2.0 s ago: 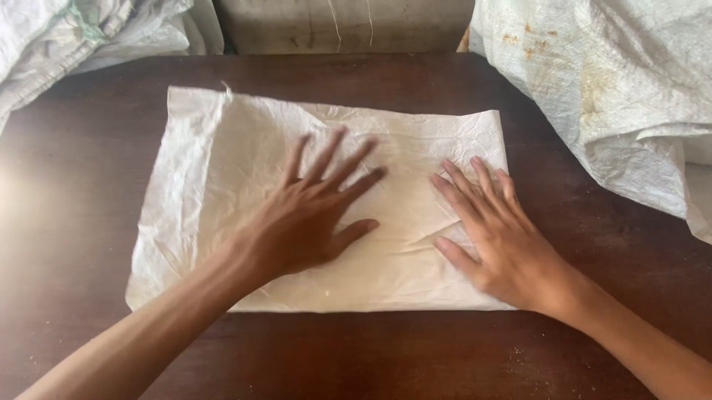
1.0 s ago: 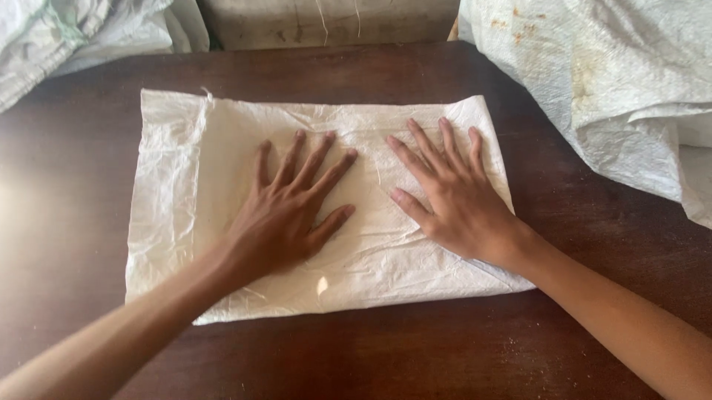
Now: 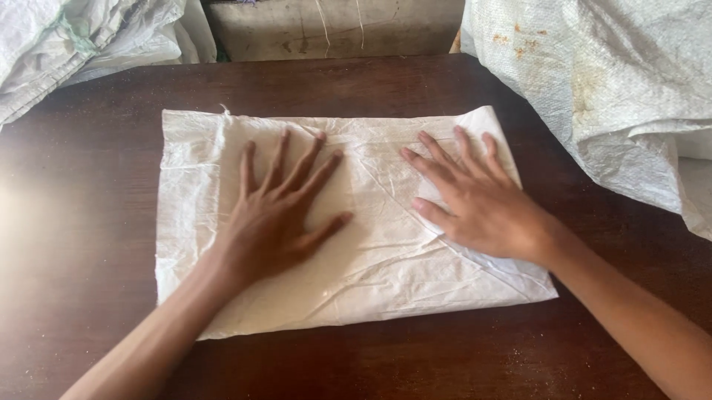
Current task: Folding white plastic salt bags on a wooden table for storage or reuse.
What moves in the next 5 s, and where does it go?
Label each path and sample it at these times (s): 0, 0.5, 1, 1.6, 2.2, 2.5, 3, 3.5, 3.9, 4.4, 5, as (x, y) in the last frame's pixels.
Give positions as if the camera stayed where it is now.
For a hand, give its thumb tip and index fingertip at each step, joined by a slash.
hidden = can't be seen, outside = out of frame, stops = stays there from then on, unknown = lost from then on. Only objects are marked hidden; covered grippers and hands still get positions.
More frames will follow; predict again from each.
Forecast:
white woven plastic salt bag: (345, 217) (360, 225) (363, 222) (369, 220) (364, 217) (360, 227) (357, 226) (358, 225) (355, 227) (362, 226) (368, 213)
left hand: (348, 218)/(338, 150) (370, 218)/(347, 157) (357, 206)/(349, 150) (358, 227)/(390, 201) (389, 271)/(407, 200) (363, 223)/(345, 152) (328, 197)/(316, 133) (318, 188)/(307, 133) (345, 214)/(333, 156) (354, 240)/(359, 171) (370, 257)/(370, 190)
right hand: (413, 199)/(405, 143) (403, 209)/(399, 150) (404, 210)/(401, 151) (401, 196)/(409, 135) (264, 355)/(214, 236) (376, 205)/(365, 143) (419, 174)/(420, 124) (418, 173)/(419, 124) (425, 169)/(424, 122) (405, 244)/(390, 180) (381, 270)/(378, 193)

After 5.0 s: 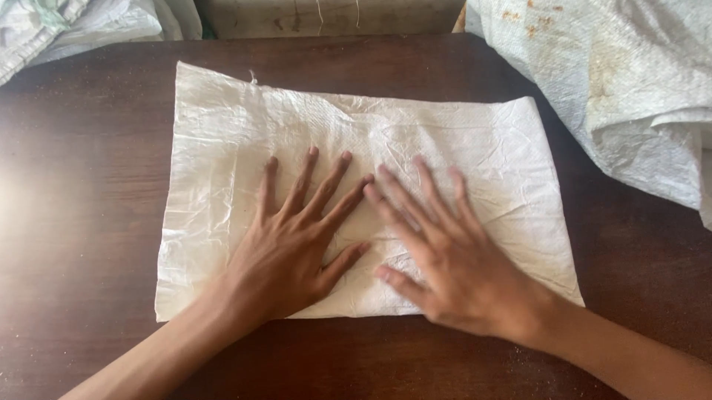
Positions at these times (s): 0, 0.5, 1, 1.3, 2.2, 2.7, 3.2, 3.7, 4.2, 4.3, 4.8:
white woven plastic salt bag: (363, 204) (359, 201) (361, 204) (356, 201) (348, 205) (353, 203) (362, 200) (358, 206) (395, 176) (399, 150) (374, 143)
left hand: (365, 252)/(365, 179) (363, 247)/(360, 173) (351, 240)/(358, 168) (295, 186)/(291, 138) (234, 232)/(314, 196) (230, 250)/(297, 198) (283, 249)/(325, 219) (295, 255)/(311, 212) (300, 231)/(302, 214) (304, 197)/(272, 230) (270, 162)/(252, 225)
right hand: (377, 265)/(374, 184) (422, 209)/(416, 141) (450, 192)/(452, 125) (442, 273)/(476, 236) (467, 210)/(409, 201) (485, 208)/(412, 204) (461, 192)/(421, 179) (468, 219)/(422, 185) (485, 237)/(473, 206) (478, 225)/(474, 208) (465, 216)/(460, 166)

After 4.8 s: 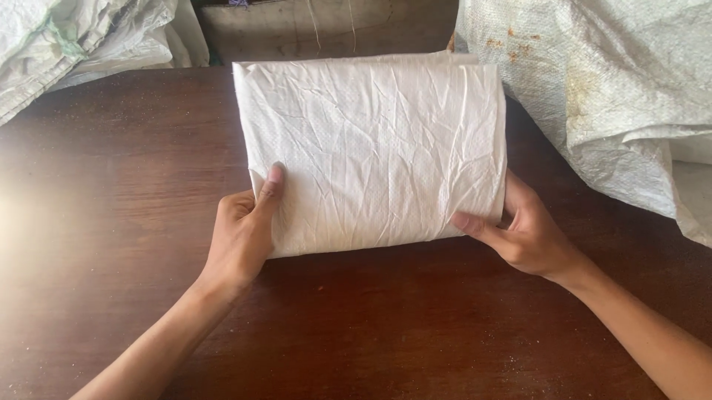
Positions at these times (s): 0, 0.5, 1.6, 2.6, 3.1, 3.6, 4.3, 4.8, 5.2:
white woven plastic salt bag: (376, 156) (366, 154) (374, 160) (374, 171) (372, 184) (363, 214) (378, 220) stops
left hand: (281, 172)/(263, 230) (284, 183)/(257, 165) (363, 175)/(351, 116) (347, 164)/(317, 107) (350, 177)/(331, 111) (331, 154)/(269, 100) (384, 214)/(387, 152) (383, 213)/(383, 153) (379, 209)/(380, 153)
right hand: (459, 222)/(455, 177) (443, 189)/(453, 146) (362, 174)/(366, 109) (384, 160)/(387, 98) (377, 175)/(394, 115) (396, 202)/(433, 187) (397, 257)/(384, 201) (407, 267)/(390, 216) (269, 358)/(236, 336)

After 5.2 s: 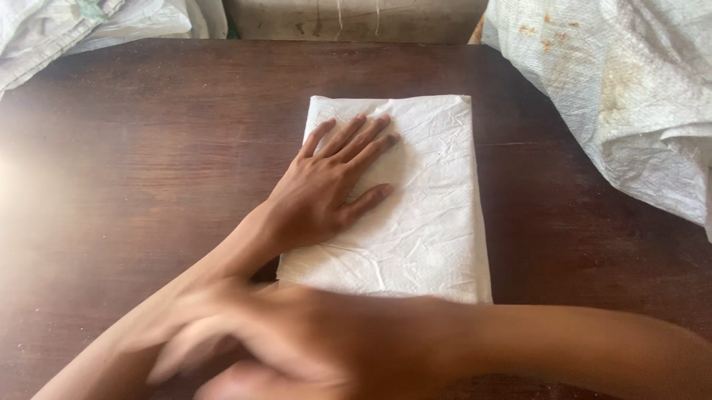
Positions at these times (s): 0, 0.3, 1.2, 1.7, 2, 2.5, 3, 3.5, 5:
white woven plastic salt bag: (387, 203) (393, 202) (395, 205) (397, 204) (399, 204) (398, 204) (403, 199) (427, 179) (439, 144)
left hand: (392, 192)/(396, 135) (393, 190)/(399, 132) (395, 191)/(399, 136) (396, 190)/(401, 137) (396, 191)/(401, 137) (397, 191)/(403, 135) (370, 163)/(398, 142) (329, 231)/(376, 160) (386, 143)/(385, 123)
right hand: (278, 335)/(245, 311) (81, 389)/(56, 339) (519, 225)/(438, 216) (511, 241)/(436, 220) (512, 256)/(435, 222) (475, 244)/(439, 233) (471, 244)/(459, 224) (513, 212)/(508, 203) (548, 186)/(552, 179)

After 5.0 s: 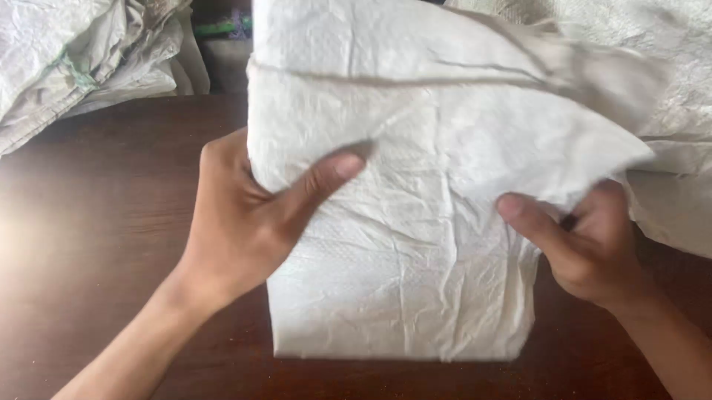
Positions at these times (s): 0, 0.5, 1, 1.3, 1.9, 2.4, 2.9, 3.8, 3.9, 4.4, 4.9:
white woven plastic salt bag: (406, 178) (401, 228) (407, 229) (412, 249) (404, 288) (411, 290) (409, 294) (398, 290) stops
left hand: (354, 182)/(355, 162) (358, 215)/(356, 182) (345, 217)/(346, 210) (336, 225)/(343, 219) (314, 266)/(346, 246) (357, 358)/(399, 236) (369, 388)/(410, 238) (419, 397)/(391, 246) (410, 359)/(389, 241) (399, 313)/(383, 238) (400, 314)/(370, 231)
right hand: (508, 211)/(512, 204) (449, 228)/(443, 198) (463, 231)/(458, 206) (460, 239)/(449, 209) (455, 268)/(445, 250) (454, 264)/(444, 256) (455, 274)/(432, 260) (419, 363)/(406, 279) (418, 359)/(402, 282) (417, 321)/(409, 241) (406, 286)/(401, 219)

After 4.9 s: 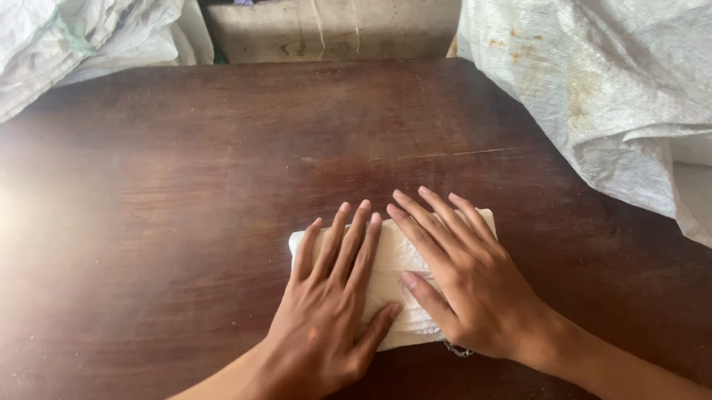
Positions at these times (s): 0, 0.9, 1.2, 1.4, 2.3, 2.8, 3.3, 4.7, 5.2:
white woven plastic salt bag: (395, 280) (394, 285) (393, 292) (413, 281) (389, 219) (405, 209) (410, 268) (421, 273) (461, 266)
left hand: (397, 301)/(366, 216) (372, 268)/(345, 218) (370, 278)/(343, 237) (370, 277)/(349, 227) (347, 229)/(340, 204) (349, 254)/(351, 228) (403, 350)/(411, 292) (419, 353)/(429, 295) (472, 350)/(468, 303)
right hand: (404, 272)/(398, 203) (403, 276)/(394, 212) (406, 288)/(397, 216) (445, 282)/(431, 184) (458, 250)/(454, 195) (469, 253)/(465, 161) (412, 269)/(395, 241) (495, 252)/(503, 205) (488, 271)/(505, 183)

